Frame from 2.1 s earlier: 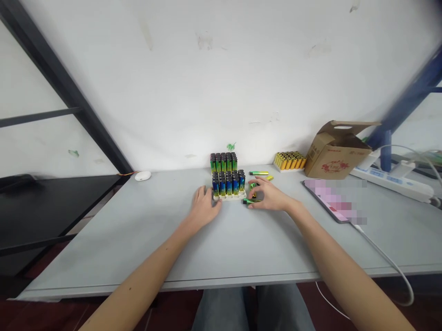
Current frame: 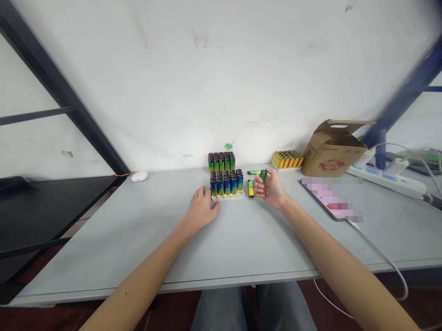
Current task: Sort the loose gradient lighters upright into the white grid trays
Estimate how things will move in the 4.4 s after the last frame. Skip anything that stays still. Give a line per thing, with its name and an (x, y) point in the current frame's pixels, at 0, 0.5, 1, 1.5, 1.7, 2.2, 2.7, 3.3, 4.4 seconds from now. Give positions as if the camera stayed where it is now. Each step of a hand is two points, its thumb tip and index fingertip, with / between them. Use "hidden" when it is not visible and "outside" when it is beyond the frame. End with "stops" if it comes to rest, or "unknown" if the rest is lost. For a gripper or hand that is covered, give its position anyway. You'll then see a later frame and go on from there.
green-yellow gradient lighter: (262, 178) (259, 175) (228, 201) (218, 191) (216, 198) (215, 200) (215, 199) (216, 200) (230, 202)
left hand: (218, 202)/(212, 191) (214, 191)/(210, 205) (232, 206)/(229, 211) (223, 193)/(224, 192) (219, 189)/(224, 195) (215, 189)/(217, 200) (215, 190)/(218, 198) (216, 191)/(219, 200) (233, 200)/(235, 200)
right hand: (263, 168)/(264, 180) (264, 166)/(258, 168) (232, 201)/(230, 196) (262, 172)/(255, 175) (261, 173)/(254, 176) (261, 172)/(253, 177) (261, 172)/(253, 177) (259, 173)/(252, 178) (238, 189)/(235, 185)

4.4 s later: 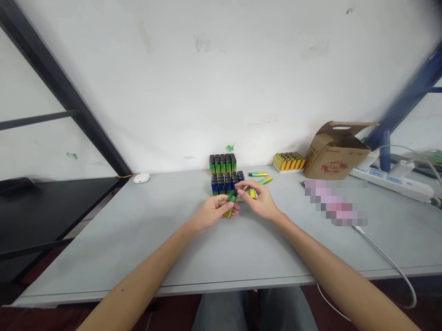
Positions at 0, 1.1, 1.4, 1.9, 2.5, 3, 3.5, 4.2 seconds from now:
green-yellow gradient lighter: (231, 204) (241, 188) stops
green-yellow gradient lighter: (253, 191) (253, 191) (253, 191) (253, 191) (253, 191) (251, 190) (252, 189) (264, 174)
left hand: (234, 203)/(237, 203) (226, 195)/(228, 194) (222, 193)/(226, 196) (221, 195)/(225, 198) (222, 194)/(226, 198) (224, 196)/(225, 195) (222, 194)/(224, 197) (223, 195)/(226, 201)
right hand: (240, 191)/(236, 188) (246, 184)/(246, 180) (248, 183)/(247, 179) (247, 184)/(246, 180) (249, 185)/(244, 181) (253, 186)/(253, 184) (252, 193)/(255, 195) (256, 175)/(255, 172)

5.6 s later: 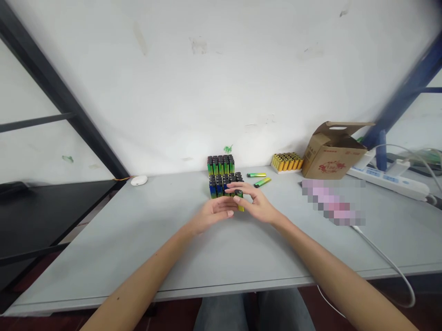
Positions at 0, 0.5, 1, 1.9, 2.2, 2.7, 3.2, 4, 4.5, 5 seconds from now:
green-yellow gradient lighter: (240, 200) (228, 203) (210, 192) (210, 198) (211, 199) (213, 202) (215, 198) (227, 201) (223, 196) (219, 193)
left hand: (234, 212)/(239, 202) (233, 207)/(233, 209) (215, 190)/(218, 192) (209, 189)/(213, 199) (209, 189)/(213, 199) (211, 190)/(216, 201) (213, 188)/(220, 195) (233, 211)/(234, 208) (216, 202)/(206, 202) (215, 198)/(209, 201)
right hand: (236, 196)/(227, 192) (247, 184)/(240, 181) (253, 178)/(246, 182) (249, 181)/(244, 186) (249, 181)/(244, 187) (248, 182)/(243, 187) (248, 183)/(243, 186) (232, 197)/(231, 192) (230, 196)/(229, 192) (229, 200)/(222, 186)

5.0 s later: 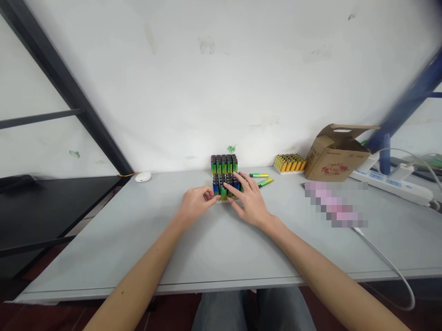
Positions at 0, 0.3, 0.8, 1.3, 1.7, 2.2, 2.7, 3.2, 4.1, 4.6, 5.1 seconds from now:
green-yellow gradient lighter: (266, 182) (266, 182) (262, 187) (260, 182) (263, 178) (251, 185) (237, 199) (220, 190) (216, 199) stops
left hand: (218, 197)/(212, 199) (219, 198)/(214, 202) (221, 201)/(225, 198) (223, 205)/(230, 195) (226, 209)/(232, 207) (231, 205)/(233, 208) (242, 212)/(243, 209) (226, 192)/(225, 193) (215, 185)/(220, 199) (215, 189)/(217, 199) (219, 193)/(220, 201)
right hand: (232, 198)/(225, 185) (246, 189)/(240, 174) (264, 192)/(255, 183) (257, 184)/(254, 181) (267, 167)/(250, 172) (255, 176)/(243, 177) (238, 198)/(231, 197) (259, 172)/(246, 178) (269, 171)/(251, 179) (279, 174)/(261, 175) (276, 174)/(260, 176)

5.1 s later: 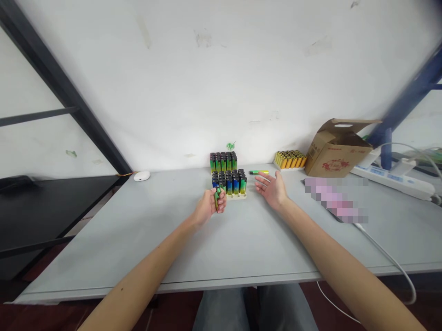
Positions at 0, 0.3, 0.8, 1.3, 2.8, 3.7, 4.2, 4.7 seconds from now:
green-yellow gradient lighter: (217, 200) (218, 200) (216, 196) (226, 199) (230, 190) stops
left hand: (218, 191)/(220, 199) (218, 191)/(220, 200) (212, 187)/(219, 193) (230, 193)/(232, 196) (212, 181)/(216, 186) (213, 183)/(217, 188) (218, 185)/(221, 190) (219, 188)/(222, 192)
right hand: (276, 170)/(260, 173) (274, 171)/(259, 173) (273, 171)/(258, 173) (261, 172)/(255, 172) (236, 192)/(235, 188) (259, 177)/(261, 166) (254, 182)/(262, 171) (256, 183)/(258, 176)

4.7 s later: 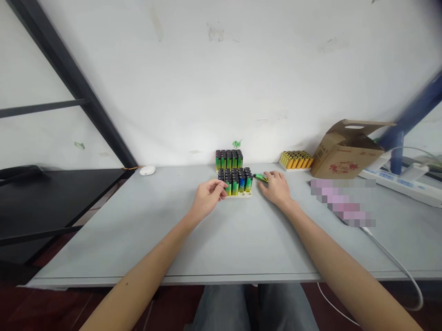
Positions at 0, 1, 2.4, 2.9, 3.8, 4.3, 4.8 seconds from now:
green-yellow gradient lighter: (262, 177) (270, 174) (245, 194) (228, 188) (226, 196) stops
left hand: (225, 185)/(228, 189) (226, 189)/(230, 193) (245, 202)/(246, 207) (235, 189)/(235, 197) (224, 181)/(226, 197) (224, 185)/(228, 196) (225, 185)/(228, 197)
right hand: (261, 182)/(263, 175) (264, 173)/(258, 165) (248, 184)/(236, 182) (272, 167)/(266, 167) (270, 170)/(262, 173) (269, 171)/(259, 174) (268, 172)/(257, 175)

